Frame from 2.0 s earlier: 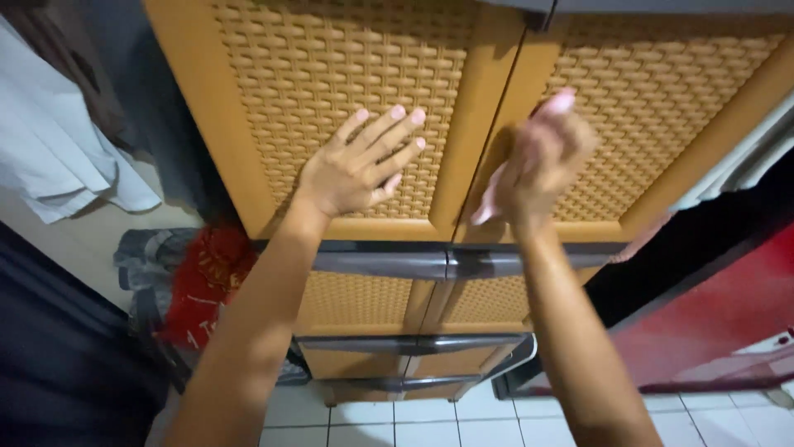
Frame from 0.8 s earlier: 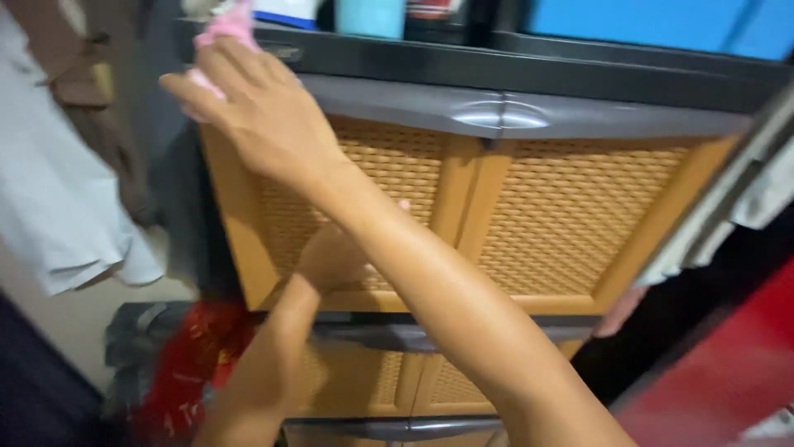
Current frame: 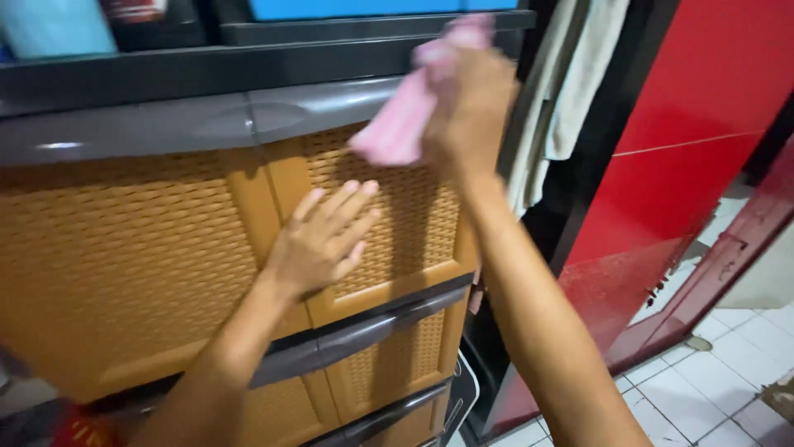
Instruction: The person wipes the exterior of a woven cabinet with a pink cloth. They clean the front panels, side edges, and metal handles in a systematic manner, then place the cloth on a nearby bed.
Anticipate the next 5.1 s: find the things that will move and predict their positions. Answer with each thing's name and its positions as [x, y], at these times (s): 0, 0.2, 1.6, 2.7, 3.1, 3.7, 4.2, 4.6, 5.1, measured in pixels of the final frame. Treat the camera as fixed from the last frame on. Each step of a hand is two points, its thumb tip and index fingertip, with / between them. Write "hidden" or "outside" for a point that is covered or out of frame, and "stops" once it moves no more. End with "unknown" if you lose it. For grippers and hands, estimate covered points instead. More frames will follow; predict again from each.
pink cloth: [416, 99] [432, 84] [454, 267] [81, 102] outside [13, 328] [2, 267] [26, 429] [52, 435]
left hand: [363, 241]/[379, 212] [402, 222]/[415, 189] [355, 260]/[362, 223] [126, 128]/[105, 98] outside [39, 313]/[5, 332] [11, 283]/outside [35, 414]/outside [76, 408]/[56, 384]
right hand: [436, 80]/[437, 53] [455, 63]/[457, 26] [444, 268]/[464, 247] [194, 190]/[200, 141] [203, 202]/[193, 165] [216, 204]/[215, 177] [249, 199]/[229, 174] [244, 203]/[224, 178] [243, 201]/[225, 174]

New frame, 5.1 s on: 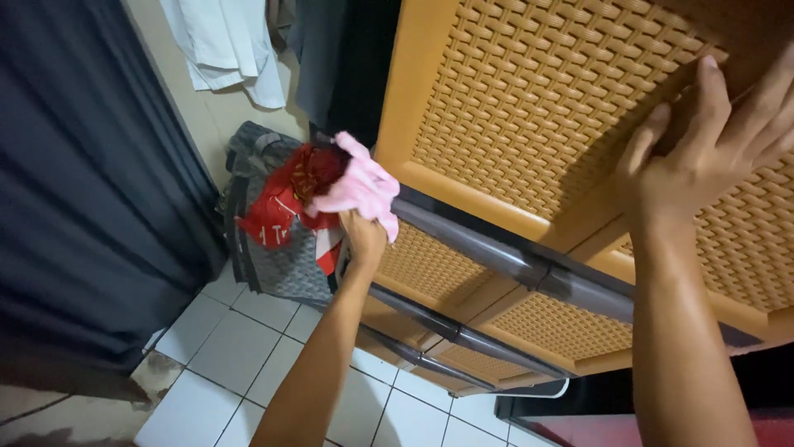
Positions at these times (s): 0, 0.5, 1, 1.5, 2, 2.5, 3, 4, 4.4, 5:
pink cloth: [360, 189] [372, 215] [486, 192] [449, 243] [510, 286] [546, 243] [762, 149] outside outside [564, 231]
left hand: [382, 182]/[381, 153] [412, 202]/[416, 183] [489, 187]/[492, 177] [492, 244]/[493, 243] [545, 289]/[545, 271] [526, 271]/[560, 249] [584, 256]/[604, 242] [585, 259]/[622, 242] [582, 260]/[617, 243] [528, 247]/[537, 206]
right hand: [675, 100]/[699, 55] [674, 103]/[707, 55] [623, 145]/[652, 95] [615, 155]/[644, 112] [559, 257]/[580, 207] [555, 264]/[560, 257] [682, 161]/[761, 150] [754, 253]/outside [778, 306]/outside [552, 251]/[544, 241]

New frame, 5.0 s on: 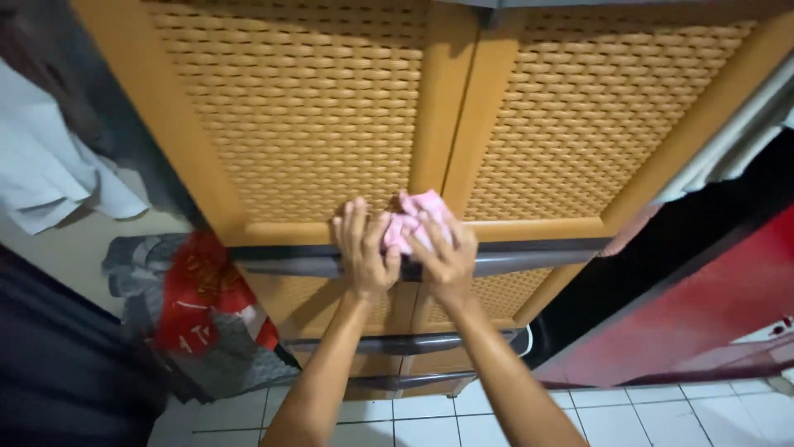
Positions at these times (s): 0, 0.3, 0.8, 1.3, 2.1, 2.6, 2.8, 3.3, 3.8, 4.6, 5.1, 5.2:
pink cloth: [417, 220] [362, 106] [218, 52] [282, 53] [373, 131] [192, 158] [199, 160] [190, 135] [200, 166] [394, 218] [469, 157] [469, 74]
left hand: [395, 247]/[385, 209] [308, 219]/[276, 187] [307, 214]/[277, 185] [309, 219]/[279, 189] [303, 210]/[264, 178] [286, 202]/[257, 186] [283, 211]/[239, 192] [271, 148]/[212, 127] [248, 178]/[221, 166] [417, 236]/[393, 206] [477, 174]/[468, 162] [497, 126]/[487, 114]
right hand: [414, 241]/[406, 235] [346, 134]/[346, 120] [232, 83]/[210, 60] [304, 75]/[279, 36] [378, 162]/[364, 127] [206, 196]/[172, 170] [222, 205]/[186, 178] [350, 196]/[316, 155] [410, 166]/[391, 146] [437, 173]/[418, 165] [572, 157]/[556, 137] [605, 151]/[588, 129]

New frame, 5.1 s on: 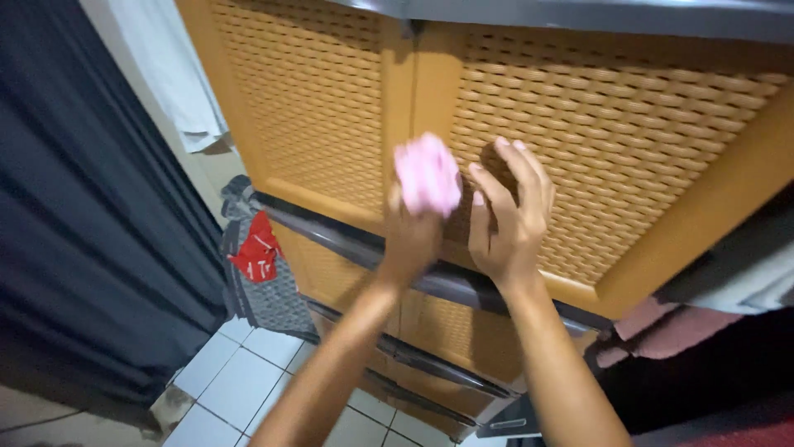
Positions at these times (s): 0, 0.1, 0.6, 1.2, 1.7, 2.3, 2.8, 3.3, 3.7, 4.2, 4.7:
pink cloth: [428, 174] [430, 93] [501, 245] [628, 108] [565, 292] [527, 312] [399, 266] [336, 238] [259, 234] [281, 267] [386, 336]
left hand: [431, 192]/[429, 178] [453, 149]/[447, 136] [503, 270]/[506, 256] [527, 226]/[534, 142] [425, 199]/[423, 163] [403, 225]/[404, 192] [309, 209]/[313, 182] [237, 194]/[261, 177] [244, 209]/[270, 196] [296, 253]/[316, 241] [321, 264]/[339, 259]
right hand: [481, 192]/[471, 168] [514, 196]/[506, 168] [559, 229]/[560, 200] [602, 157]/[614, 128] [553, 303]/[575, 296] [527, 317]/[527, 315] [387, 274]/[403, 269] [320, 246]/[336, 238] [259, 223]/[276, 218] [287, 263]/[302, 261] [375, 329]/[388, 336]

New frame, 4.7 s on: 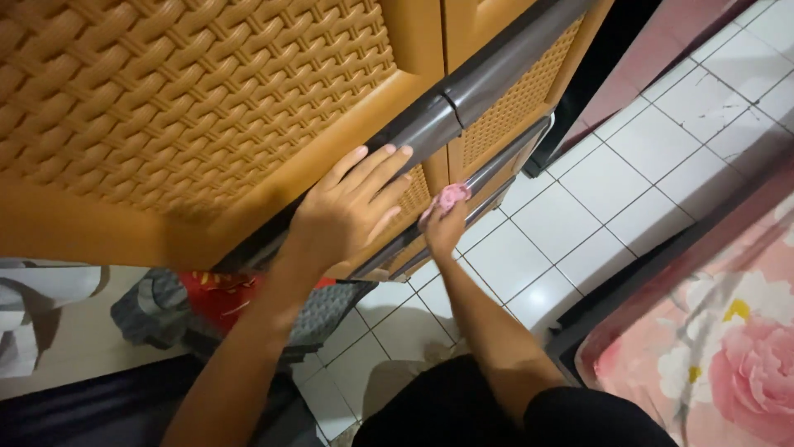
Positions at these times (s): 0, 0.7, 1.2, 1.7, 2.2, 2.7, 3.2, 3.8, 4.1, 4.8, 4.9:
pink cloth: [449, 199] [405, 233] [379, 262] [469, 190] [557, 131] [588, 54] outside outside hidden hidden hidden
left hand: [402, 205]/[415, 172] [408, 218]/[411, 184] [419, 209]/[430, 182] [484, 149]/[497, 124] [512, 141]/[513, 111] [517, 138]/[522, 98] [505, 149]/[512, 102] [502, 161]/[510, 109] [493, 166]/[499, 114] [503, 147]/[513, 108] [499, 147]/[502, 117]
right hand: [437, 207]/[449, 197] [402, 239]/[403, 235] [379, 271]/[383, 257] [470, 194]/[466, 191] [558, 131]/[544, 136] [586, 60]/[588, 46] outside outside unknown

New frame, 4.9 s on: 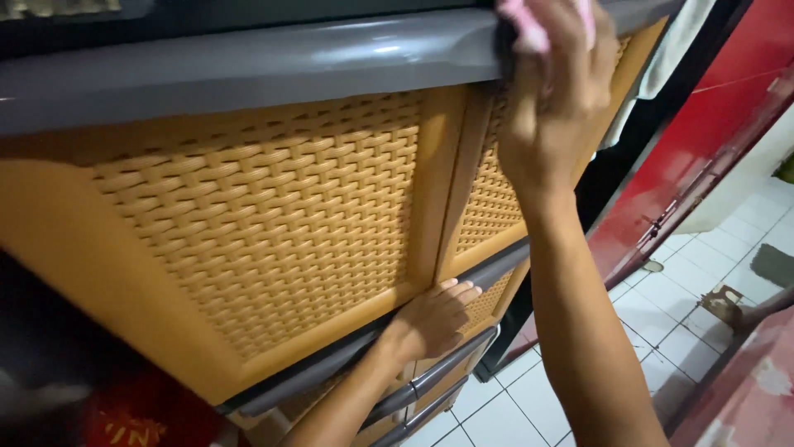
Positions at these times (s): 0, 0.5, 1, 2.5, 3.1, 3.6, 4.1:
pink cloth: [540, 21] [487, 2] outside outside [423, 303] [484, 275] [567, 228]
left hand: [464, 338]/[467, 316] [385, 361]/[378, 344] [242, 439]/[262, 405] outside [276, 407]/[283, 382] [399, 344]/[412, 317] [442, 331]/[464, 298]
right hand: [535, 42]/outside [476, 65]/[468, 7] outside outside [399, 312]/[420, 285] [455, 290]/[474, 267] [550, 240]/[566, 225]

